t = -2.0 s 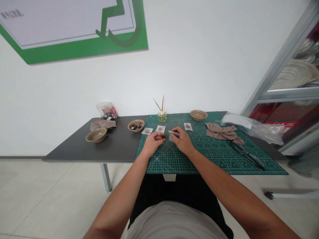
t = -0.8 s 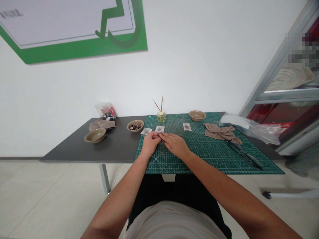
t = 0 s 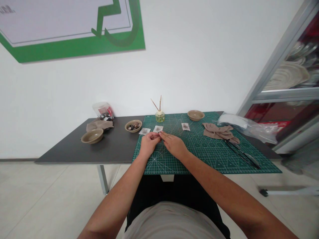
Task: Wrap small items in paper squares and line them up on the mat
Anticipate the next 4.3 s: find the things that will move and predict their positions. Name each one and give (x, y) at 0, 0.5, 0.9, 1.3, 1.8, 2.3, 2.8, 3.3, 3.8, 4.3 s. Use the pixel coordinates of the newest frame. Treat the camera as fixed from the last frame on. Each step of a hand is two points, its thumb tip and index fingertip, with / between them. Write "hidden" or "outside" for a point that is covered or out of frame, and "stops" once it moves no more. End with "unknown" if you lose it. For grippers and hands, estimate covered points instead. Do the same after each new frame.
right hand: (165, 141)/(158, 133) (166, 139)/(161, 132) (168, 136)/(164, 129) (165, 140)/(158, 133) (166, 140)/(159, 133) (166, 140)/(159, 133) (166, 141)/(159, 133) (167, 138)/(161, 131) (166, 141)/(158, 133) (167, 138)/(162, 131)

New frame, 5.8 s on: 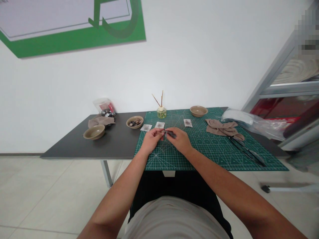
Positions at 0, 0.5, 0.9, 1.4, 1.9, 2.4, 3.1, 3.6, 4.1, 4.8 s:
gray paper square: (169, 133) (171, 133) (171, 133) (171, 134) (172, 133) (171, 133) (171, 134) (170, 137) (168, 137) (170, 141)
small dark brown piece: (163, 132) (163, 133) (163, 133) (163, 134) (163, 132) (164, 134) (164, 134) (162, 133) (164, 132) (167, 140)
left hand: (164, 134)/(165, 131) (165, 135)/(165, 132) (165, 135)/(165, 133) (165, 135)/(165, 133) (165, 134)/(165, 131) (166, 136)/(165, 134) (166, 137)/(165, 134) (164, 133)/(162, 130) (165, 134)/(166, 133) (169, 143)/(170, 140)
right hand: (168, 134)/(165, 131) (167, 135)/(168, 132) (168, 135)/(167, 132) (168, 135)/(167, 133) (169, 132)/(170, 131) (168, 134)/(168, 131) (168, 135)/(168, 129) (170, 134)/(170, 124) (167, 135)/(166, 132) (171, 140)/(171, 140)

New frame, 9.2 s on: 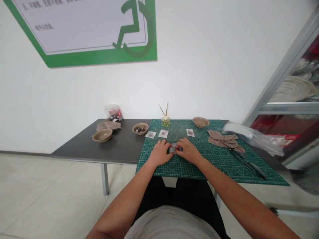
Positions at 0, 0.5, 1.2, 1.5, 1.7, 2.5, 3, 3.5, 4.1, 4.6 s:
gray paper square: (173, 149) (172, 149) (171, 149) (172, 149) (173, 148) (175, 147) (177, 147) (184, 138) (181, 140) (179, 141)
left hand: (173, 153)/(172, 147) (173, 153)/(172, 147) (173, 153)/(172, 147) (173, 153)/(172, 147) (173, 153)/(172, 147) (172, 151)/(175, 148) (170, 146)/(171, 145) (168, 146)/(168, 144) (168, 148)/(168, 147) (172, 147)/(171, 146)
right hand: (176, 150)/(177, 151) (175, 151)/(176, 152) (175, 150)/(175, 152) (174, 151)/(176, 153) (175, 149)/(177, 151) (177, 149)/(175, 143) (179, 147)/(179, 143) (185, 140)/(186, 136) (182, 142)/(181, 141) (179, 143)/(176, 138)

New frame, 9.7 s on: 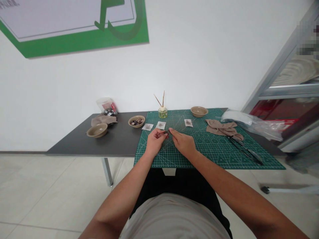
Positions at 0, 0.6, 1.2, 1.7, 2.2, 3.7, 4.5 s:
gray paper square: (169, 132) (170, 133) (169, 133) (174, 133) (175, 134) stops
right hand: (174, 136)/(168, 129) (172, 136)/(167, 131) (170, 137)/(166, 130) (173, 134)/(169, 130) (171, 135)/(170, 133) (171, 136)/(170, 135) (172, 136)/(171, 136)

